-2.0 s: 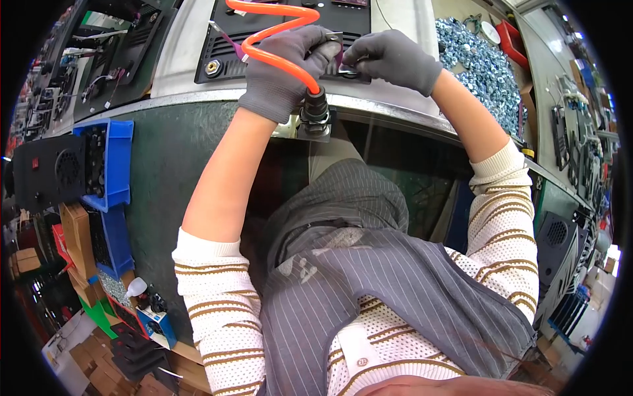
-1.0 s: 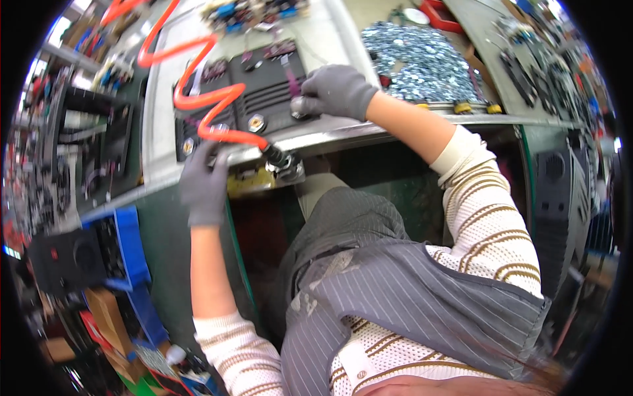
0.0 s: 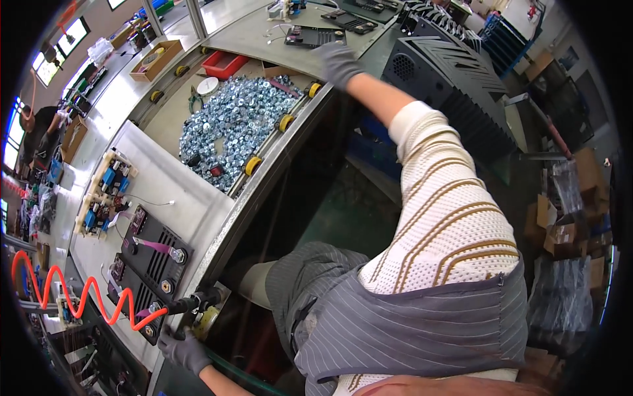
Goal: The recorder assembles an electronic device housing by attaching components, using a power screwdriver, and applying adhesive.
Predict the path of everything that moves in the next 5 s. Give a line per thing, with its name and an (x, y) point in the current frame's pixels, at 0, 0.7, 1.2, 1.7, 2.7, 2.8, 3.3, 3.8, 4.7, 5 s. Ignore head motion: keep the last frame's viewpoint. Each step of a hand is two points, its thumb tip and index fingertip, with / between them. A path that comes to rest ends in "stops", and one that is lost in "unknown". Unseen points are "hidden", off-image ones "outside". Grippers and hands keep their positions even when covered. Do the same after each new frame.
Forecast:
dark gray vented metal housing: (425, 89) (411, 69) (385, 63) (364, 56) hidden hidden outside outside stops
dark gray vented metal housing: hidden hidden hidden (378, 32) outside outside (205, 373) (211, 382) (211, 391) (211, 391)
left hand: (187, 332)/(167, 329) (190, 333)/(167, 334) (186, 337)/(166, 332) (188, 334)/(168, 329) outside outside outside (317, 381)/(285, 392) (312, 375)/(279, 383) (310, 375)/(277, 384)
right hand: (322, 62)/(320, 59) (400, 51)/(409, 37) (374, 52)/(386, 38) (354, 52)/(366, 36) (302, 373)/(266, 365) (271, 356)/(250, 351) (183, 333)/(177, 327) (207, 359)/(189, 352) outside outside

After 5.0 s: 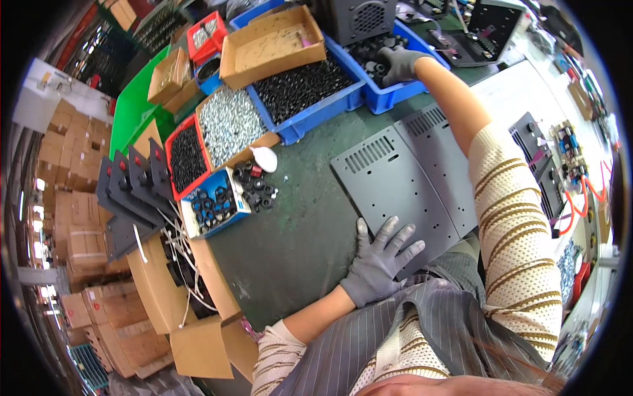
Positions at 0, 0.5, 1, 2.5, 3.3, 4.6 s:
black rubber foot: hidden hidden hidden hidden (407, 148) (392, 168)
black rubber foot: hidden hidden hidden hidden (402, 184) (397, 197)
left hand: (412, 280)/(424, 245) (406, 279)/(420, 243) (407, 280)/(420, 244) (406, 280)/(415, 239) (412, 195)/(411, 154) (265, 155)/(249, 147)
right hand: (386, 84)/(381, 51) (384, 82)/(379, 56) (386, 77)/(381, 61) (399, 131)/(389, 120) (442, 203)/(447, 159) (425, 121)/(412, 109)

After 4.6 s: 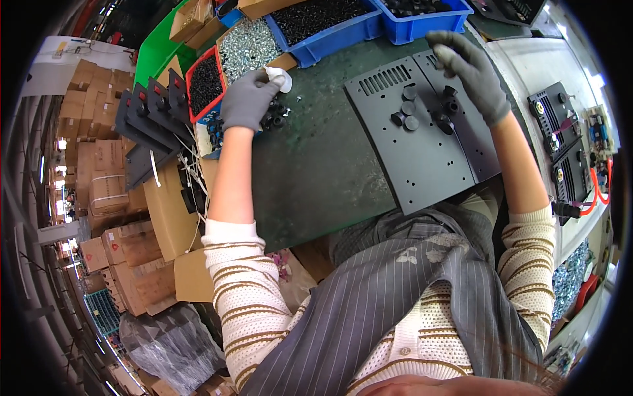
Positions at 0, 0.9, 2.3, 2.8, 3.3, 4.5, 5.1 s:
pneumatic screwdriver with taped grip: (564, 210) (549, 211) (606, 207) (528, 154) (529, 163) (440, 52) (333, 24)
handful of silver screws: hidden (250, 45) (252, 109) (391, 168) (405, 182) hidden hidden
black rubber foot: (398, 119) (398, 119) (398, 119) (398, 119) (398, 119) (350, 89) (359, 93)
left hand: (280, 76)/(267, 71) (261, 43)/(249, 36) (237, 80)/(247, 75) (392, 139)/(409, 138) (410, 154)/(431, 158) (357, 96)/(349, 84) (369, 97)/(358, 86)
right hand: (441, 49)/(430, 39) (523, 218)/(520, 219) (601, 205)/(602, 178) (548, 171)/(553, 126) (543, 181)/(552, 150) (448, 24)/(444, 10) (324, 36)/(326, 20)

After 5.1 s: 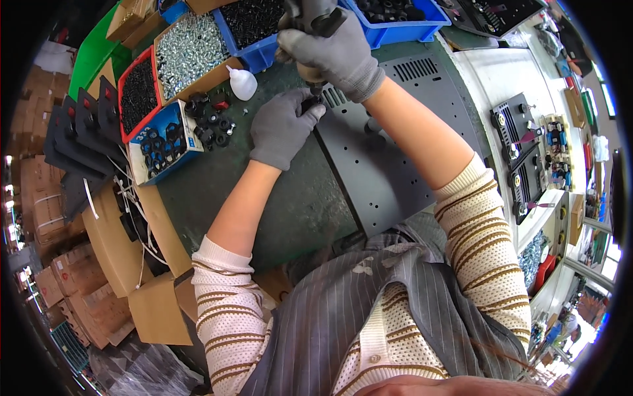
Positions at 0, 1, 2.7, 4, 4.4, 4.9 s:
pneumatic screwdriver with taped grip: (315, 30) (480, 115) (498, 117) (392, 26) (457, 57) (531, 155)
handful of silver screws: hidden (311, 135) hidden (326, 136) (327, 135) (378, 172)
black rubber foot: (371, 106) (371, 106) (364, 87) (377, 79) stops
left hand: (325, 109)/(311, 95) (316, 109)/(330, 103) (373, 91)/(358, 83) (333, 105)/(344, 99) (334, 107)/(345, 103) (382, 142)/(403, 139)
right hand: (285, 40)/(290, 20) (503, 100)/(485, 66) (521, 111)/(514, 85) (368, 21)/(371, 14) (474, 35)/(459, 9) (534, 165)/(525, 115)

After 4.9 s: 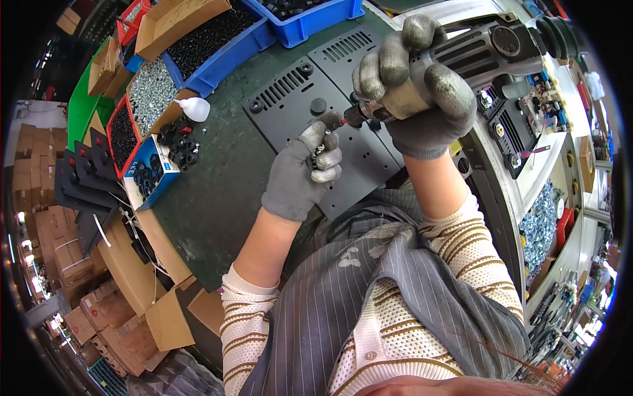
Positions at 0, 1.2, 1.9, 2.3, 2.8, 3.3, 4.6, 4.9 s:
pneumatic screwdriver with taped grip: (445, 74) (398, 17) outside (325, 2) (408, 55) (463, 94) (445, 37) outside
handful of silver screws: (316, 153) hidden hidden (264, 123) (291, 154) (325, 166) hidden hidden
black rubber foot: (318, 106) (311, 72) (325, 56) stops
black rubber foot: (365, 89) (365, 89) (365, 89) (365, 89) (365, 89) (365, 89) (347, 56) (363, 38)
left hand: (313, 125)/(336, 116) (316, 81)/(302, 69) (293, 59)/(293, 54) (261, 104)/(270, 93) (289, 123)/(306, 116) (323, 132)/(344, 124) (349, 62)/(343, 48) (365, 39)/(360, 32)
right hand: (454, 85)/(416, 33) outside (301, 5)/outside outside (420, 37)/(395, 7) (475, 109)/(441, 45) (461, 18)/(452, 5) outside

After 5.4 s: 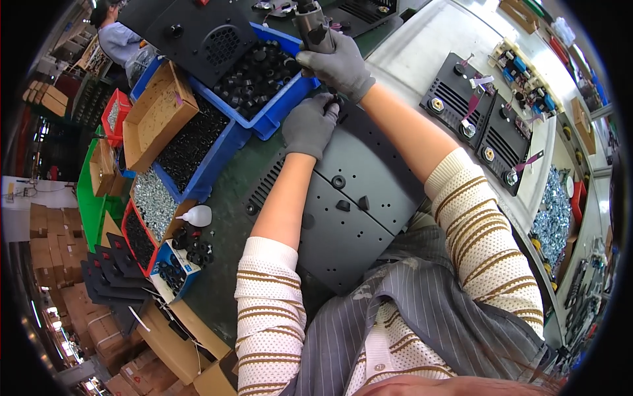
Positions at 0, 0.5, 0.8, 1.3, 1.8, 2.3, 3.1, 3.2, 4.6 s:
pneumatic screwdriver with taped grip: (318, 45) (356, 32) (438, 130) (453, 170) (464, 231) (484, 195) (497, 160) (491, 153) (478, 208)
handful of silver screws: hidden hidden hidden (310, 249) (353, 263) hidden hidden hidden (346, 248)
black rubber foot: (363, 203) (363, 203) (363, 203) (363, 203) (363, 203) (361, 205) (414, 176) (422, 173) hidden
left hand: (337, 104)/(330, 98) (340, 109)/(333, 100) (308, 96)/(312, 90) (307, 224)/(315, 210) (346, 239)/(362, 231) (364, 218)/(361, 201) (416, 185)/(408, 164) (425, 181)/(416, 162) (340, 230)/(348, 219)
right hand: (300, 58)/(304, 48) (328, 52)/(326, 31) (416, 154)/(402, 115) (443, 186)/(420, 149) (476, 239)/(449, 191) (500, 196)/(476, 157) (515, 142)/(503, 117) (508, 138)/(499, 116) (510, 211)/(505, 143)

